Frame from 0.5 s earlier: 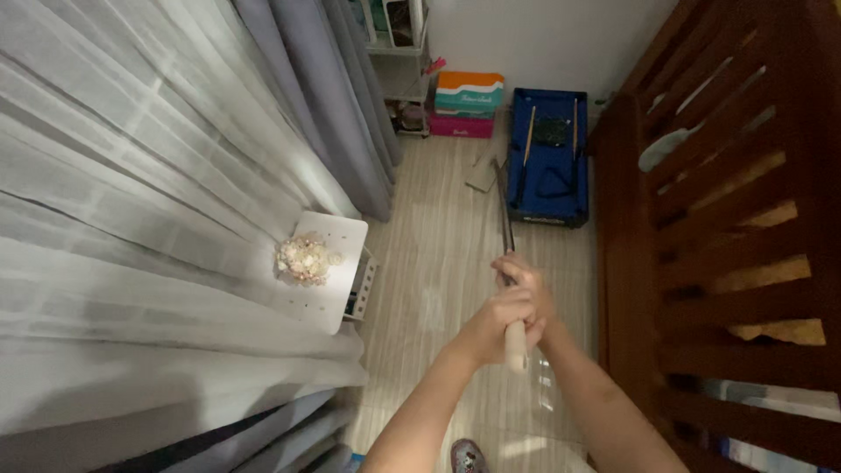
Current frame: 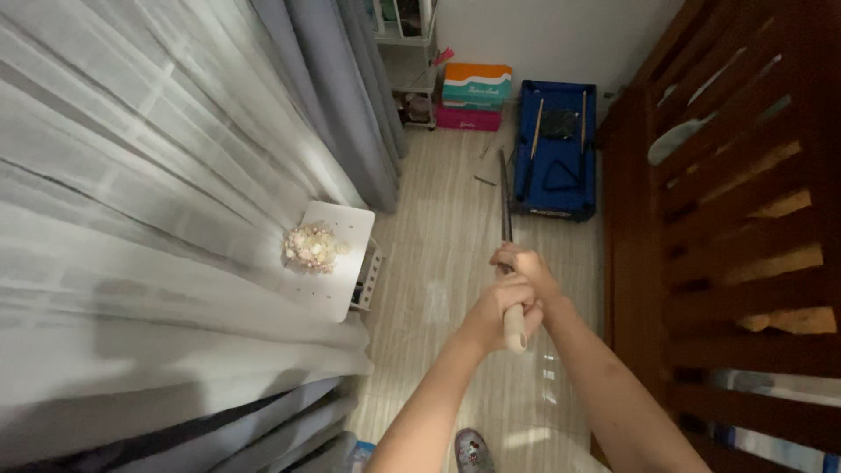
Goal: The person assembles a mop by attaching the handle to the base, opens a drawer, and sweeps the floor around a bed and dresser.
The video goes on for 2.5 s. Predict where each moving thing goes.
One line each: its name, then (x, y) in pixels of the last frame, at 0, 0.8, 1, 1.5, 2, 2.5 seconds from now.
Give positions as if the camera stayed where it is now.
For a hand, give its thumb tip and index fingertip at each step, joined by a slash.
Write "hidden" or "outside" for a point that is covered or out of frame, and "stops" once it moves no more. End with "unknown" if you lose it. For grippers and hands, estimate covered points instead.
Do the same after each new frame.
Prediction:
flat mop with dark pole and cream grip: (507, 227) (460, 323) (449, 370) (442, 420) (454, 347) (470, 262)
left hand: (540, 307)/(521, 311) (486, 416)/(474, 432) outside outside outside (520, 364)/(501, 362)
right hand: (504, 270)/(495, 261) (463, 362)/(455, 356) (448, 407)/(445, 398) (438, 451)/(434, 445) (453, 388)/(453, 384) (471, 300)/(469, 298)

